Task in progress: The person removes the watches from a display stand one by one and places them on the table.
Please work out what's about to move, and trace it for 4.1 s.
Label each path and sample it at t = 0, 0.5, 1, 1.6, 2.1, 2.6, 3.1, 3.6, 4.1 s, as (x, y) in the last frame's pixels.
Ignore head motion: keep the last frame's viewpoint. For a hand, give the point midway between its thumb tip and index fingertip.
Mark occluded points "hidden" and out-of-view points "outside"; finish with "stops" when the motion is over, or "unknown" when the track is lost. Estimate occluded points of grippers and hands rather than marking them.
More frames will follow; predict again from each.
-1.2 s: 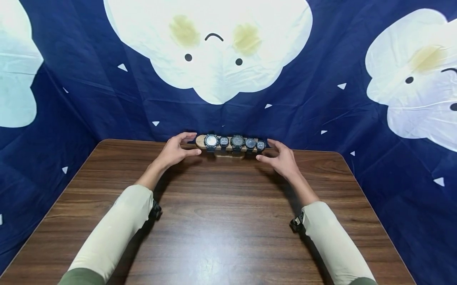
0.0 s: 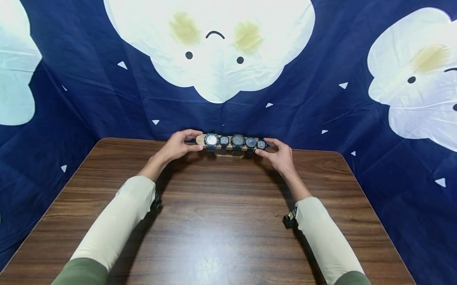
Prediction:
small black digital watch: (261, 145) (262, 145) (264, 145) (269, 146) (276, 148) (283, 150) (290, 151) (295, 153) (298, 155)
right hand: (254, 145) (255, 144) (256, 145) (264, 146) (271, 147) (278, 149) (286, 150) (291, 153) (295, 155)

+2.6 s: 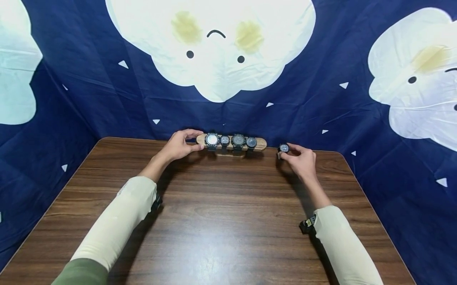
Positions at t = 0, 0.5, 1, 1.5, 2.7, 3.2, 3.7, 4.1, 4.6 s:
small black digital watch: (283, 150) (291, 151) (295, 153) (299, 155) (296, 155) (294, 158) (292, 158) (297, 159) (297, 159)
right hand: (278, 149) (286, 150) (291, 153) (296, 154) (292, 156) (289, 159) (288, 157) (290, 153) (284, 150)

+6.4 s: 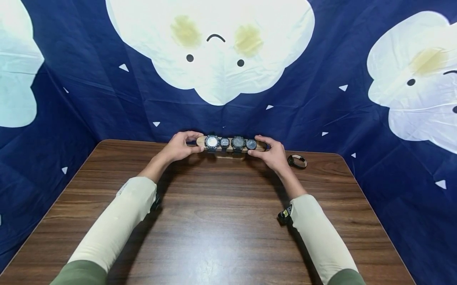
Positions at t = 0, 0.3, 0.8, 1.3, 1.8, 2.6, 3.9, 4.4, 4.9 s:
black watch with round blue-gray dial: (251, 145) (251, 145) (251, 145) (251, 145) (252, 145) (256, 145) (267, 147) (271, 150) (274, 152)
right hand: (246, 144) (245, 145) (244, 144) (244, 143) (245, 144) (249, 144) (261, 147) (264, 150) (268, 153)

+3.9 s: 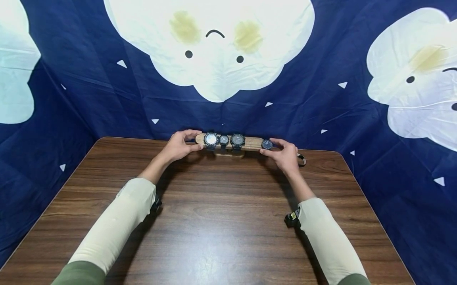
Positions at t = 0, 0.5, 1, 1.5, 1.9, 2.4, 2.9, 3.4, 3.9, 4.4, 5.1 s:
black watch with round blue-gray dial: (266, 145) (270, 148) (273, 150) (276, 152) (278, 154) (279, 156) (281, 159) (282, 163) (286, 164) (285, 167) (288, 169)
right hand: (260, 145) (263, 148) (267, 150) (269, 152) (271, 154) (273, 156) (274, 159) (276, 163) (279, 165) (281, 168) (285, 169)

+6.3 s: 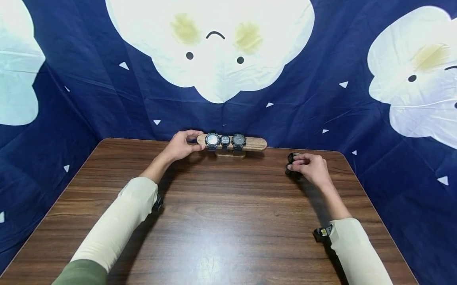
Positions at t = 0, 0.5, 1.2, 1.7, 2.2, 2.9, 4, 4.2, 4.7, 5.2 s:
right hand: (286, 163) (285, 159) (273, 151) (263, 146) (254, 144) (241, 142) (232, 141) stops

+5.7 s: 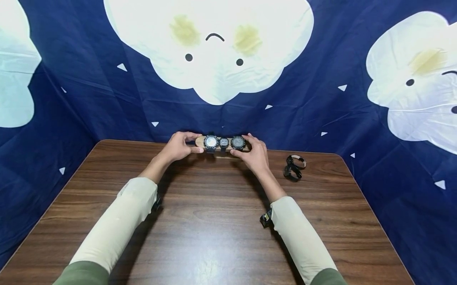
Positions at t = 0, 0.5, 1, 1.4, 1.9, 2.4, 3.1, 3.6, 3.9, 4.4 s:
large black sports watch: (238, 142) (239, 143) (244, 143) (250, 143) (255, 144) (261, 144) (269, 147) (270, 149) (271, 151) (275, 151)
right hand: (230, 143) (231, 142) (237, 142) (243, 142) (249, 143) (254, 144) (262, 147) (264, 149) (265, 152) (269, 152)

